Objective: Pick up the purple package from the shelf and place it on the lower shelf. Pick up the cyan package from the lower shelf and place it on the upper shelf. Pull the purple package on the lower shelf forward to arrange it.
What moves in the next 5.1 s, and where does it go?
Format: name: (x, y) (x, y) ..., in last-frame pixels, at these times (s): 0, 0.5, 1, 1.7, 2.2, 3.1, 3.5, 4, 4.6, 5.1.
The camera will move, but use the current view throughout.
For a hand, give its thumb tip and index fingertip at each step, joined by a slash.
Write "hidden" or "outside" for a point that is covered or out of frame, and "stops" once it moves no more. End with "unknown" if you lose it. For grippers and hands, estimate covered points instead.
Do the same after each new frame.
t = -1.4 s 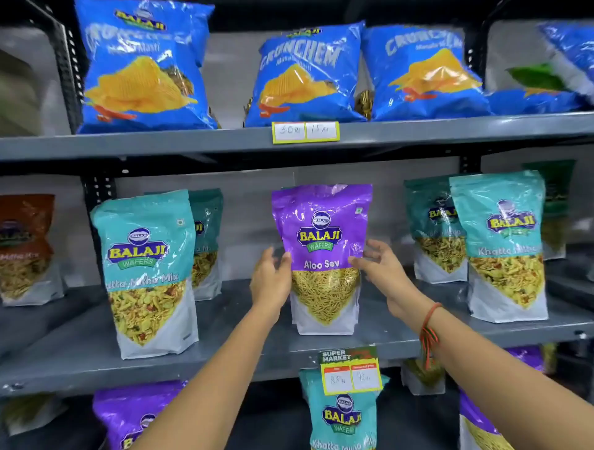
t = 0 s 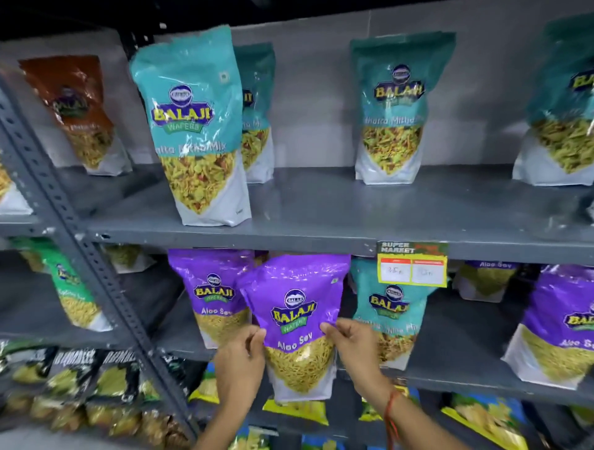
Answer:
purple Aloo Sev snack pouch: (297, 327) (297, 302) (311, 305) stops
cyan Khatta Mitha Mix snack pouch: (390, 314) (390, 314) (390, 314) (399, 352) (436, 296) (379, 143) (377, 143) (406, 138) (423, 131) (423, 131)
left hand: (261, 329)/(261, 344) (264, 311)/(267, 325) (342, 322)/(336, 317) (365, 344)/(363, 363) (366, 285)/(370, 294) (338, 127)/(335, 128) (360, 229)/(328, 187) (387, 219)/(365, 187) (390, 215)/(352, 168) (283, 340)/(260, 319)
right hand: (318, 322)/(320, 339) (316, 320)/(314, 329) (389, 319)/(388, 326) (427, 341)/(445, 375) (495, 266)/(485, 292) (426, 113)/(413, 135) (383, 231)/(392, 182) (414, 227)/(419, 184) (457, 201)/(479, 175) (341, 338)/(354, 313)

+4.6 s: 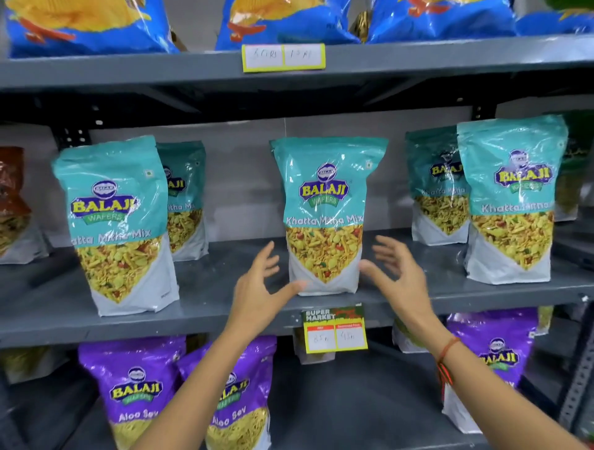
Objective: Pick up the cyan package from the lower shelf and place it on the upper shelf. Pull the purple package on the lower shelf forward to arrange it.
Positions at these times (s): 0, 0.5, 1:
left hand: (306, 285)/(272, 244) (216, 437)/(190, 415) (233, 449)/(219, 421)
right hand: (360, 267)/(376, 243) (283, 421)/(294, 387) outside/(264, 429)

